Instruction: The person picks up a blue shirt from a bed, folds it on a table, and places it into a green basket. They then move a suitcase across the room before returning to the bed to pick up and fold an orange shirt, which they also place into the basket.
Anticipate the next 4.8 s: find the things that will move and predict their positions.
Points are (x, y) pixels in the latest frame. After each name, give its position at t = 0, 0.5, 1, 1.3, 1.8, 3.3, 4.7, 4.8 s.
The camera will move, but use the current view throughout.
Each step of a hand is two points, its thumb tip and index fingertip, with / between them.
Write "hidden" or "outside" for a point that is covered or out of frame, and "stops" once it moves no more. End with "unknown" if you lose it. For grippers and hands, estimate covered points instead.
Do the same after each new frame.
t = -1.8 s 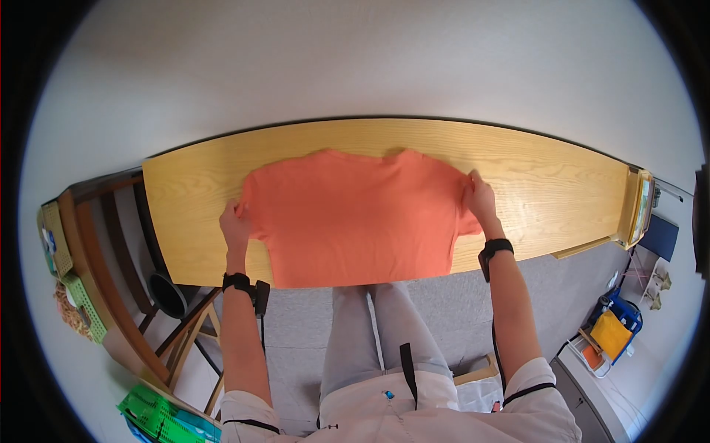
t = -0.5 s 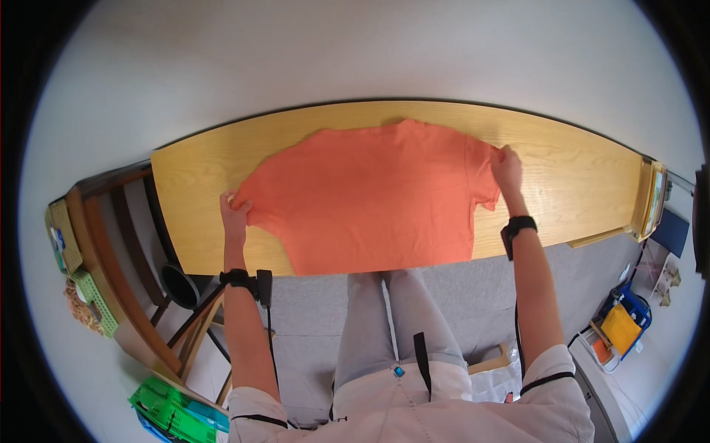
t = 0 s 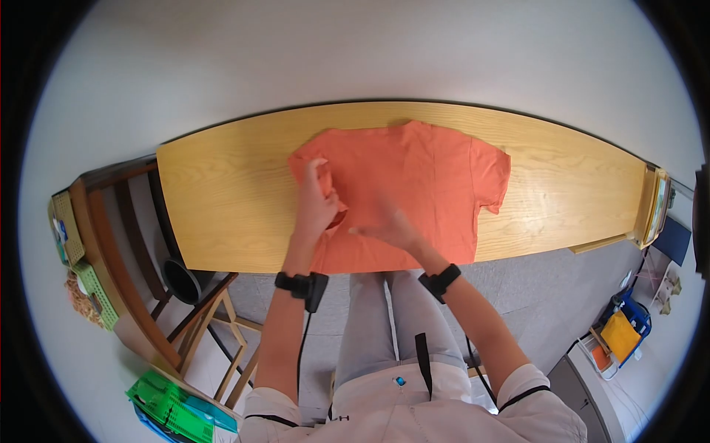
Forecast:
left hand: (329, 189)/(323, 161) (363, 192)/(350, 168) (365, 239)/(371, 231) (329, 167)/(331, 150) (323, 154)/(309, 148) (353, 286)/(349, 281) (384, 234)/(385, 205) (382, 237)/(382, 210)
right hand: (359, 226)/(372, 184) (380, 203)/(377, 202) (389, 183)/(388, 180) (392, 184)/(394, 176) (397, 175)/(402, 178) (407, 156)/(408, 160) (501, 170)/(505, 165) (502, 171)/(506, 168)

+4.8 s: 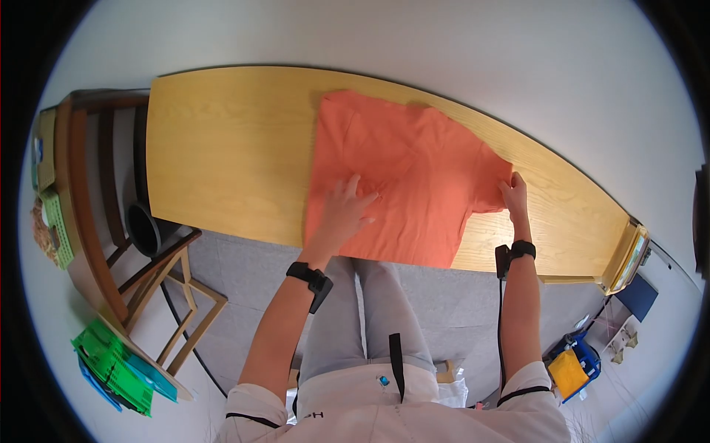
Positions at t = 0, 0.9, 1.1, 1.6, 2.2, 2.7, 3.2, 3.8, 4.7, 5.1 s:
orange T-shirt: (393, 183) (381, 180) (380, 181) (378, 182) (374, 178) (368, 179) (372, 192) (371, 212) (370, 216) (370, 223)
left hand: (367, 219)/(374, 191) (372, 162)/(364, 155) (365, 157)/(356, 147) (387, 221)/(406, 191) (392, 218)/(410, 188) (303, 259)/(295, 249) (312, 263)/(318, 259) (312, 293)/(309, 287) (301, 310)/(305, 304) (315, 276)/(305, 263)
right hand: (498, 183)/(503, 181) (417, 163)/(421, 149) (433, 169)/(436, 153) (422, 271)/(428, 267) (378, 279)/(387, 268) (395, 267)/(402, 257) (400, 282)/(395, 270) (407, 321)/(398, 307) (393, 323)/(390, 317) (390, 323)/(388, 308)

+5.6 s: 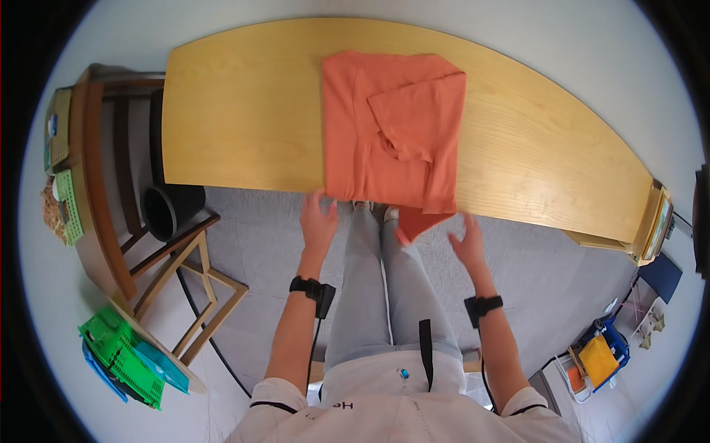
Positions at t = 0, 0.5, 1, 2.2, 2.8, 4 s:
orange T-shirt: (392, 138) (392, 130) (392, 111) (388, 147) (385, 157) (390, 122)
left hand: (339, 211)/(326, 192) (358, 167)/(364, 138) (338, 134)/(333, 110) (331, 236)/(331, 234) (320, 262)/(318, 258) (321, 180)/(312, 182)
right hand: (449, 234)/(461, 210) (429, 145)/(433, 110) (447, 113)/(458, 89) (438, 241)/(428, 243) (433, 272)/(431, 270) (452, 186)/(456, 192)

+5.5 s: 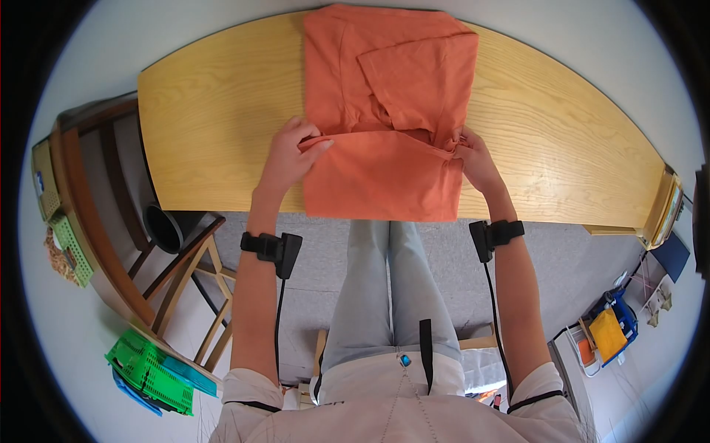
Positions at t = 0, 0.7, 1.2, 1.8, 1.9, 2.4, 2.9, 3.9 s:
orange T-shirt: (386, 117) (387, 115) (386, 114) (386, 113) (386, 113) (381, 107) (383, 156) (404, 149)
left hand: (325, 144)/(310, 145) (309, 137)/(304, 127) (313, 137)/(312, 120) (306, 110)/(284, 90) (310, 77)/(282, 61) (287, 91)/(281, 81) (302, 200)/(310, 190) (342, 237)/(338, 231)
right hand: (452, 150)/(454, 144) (469, 139)/(467, 128) (448, 142)/(448, 132) (464, 109)/(477, 96) (476, 72)/(494, 69) (477, 110)/(481, 97) (469, 179)/(465, 169) (332, 194)/(308, 175)

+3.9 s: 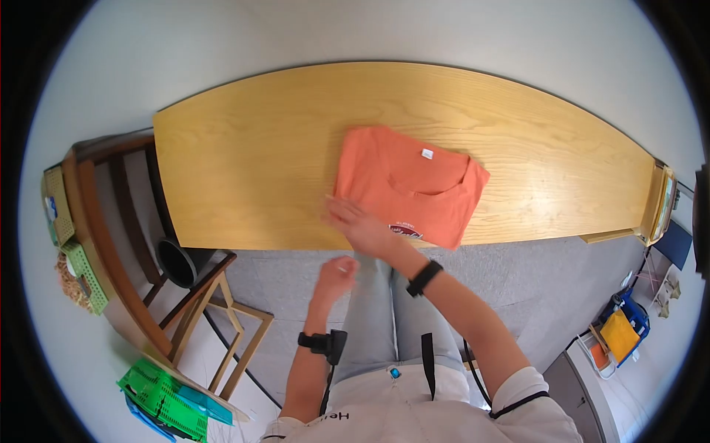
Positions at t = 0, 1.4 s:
orange T-shirt: (408, 186) (244, 436)
left hand: (357, 268)/(353, 263) outside
right hand: (348, 230)/(327, 214) (216, 441)/(211, 431)

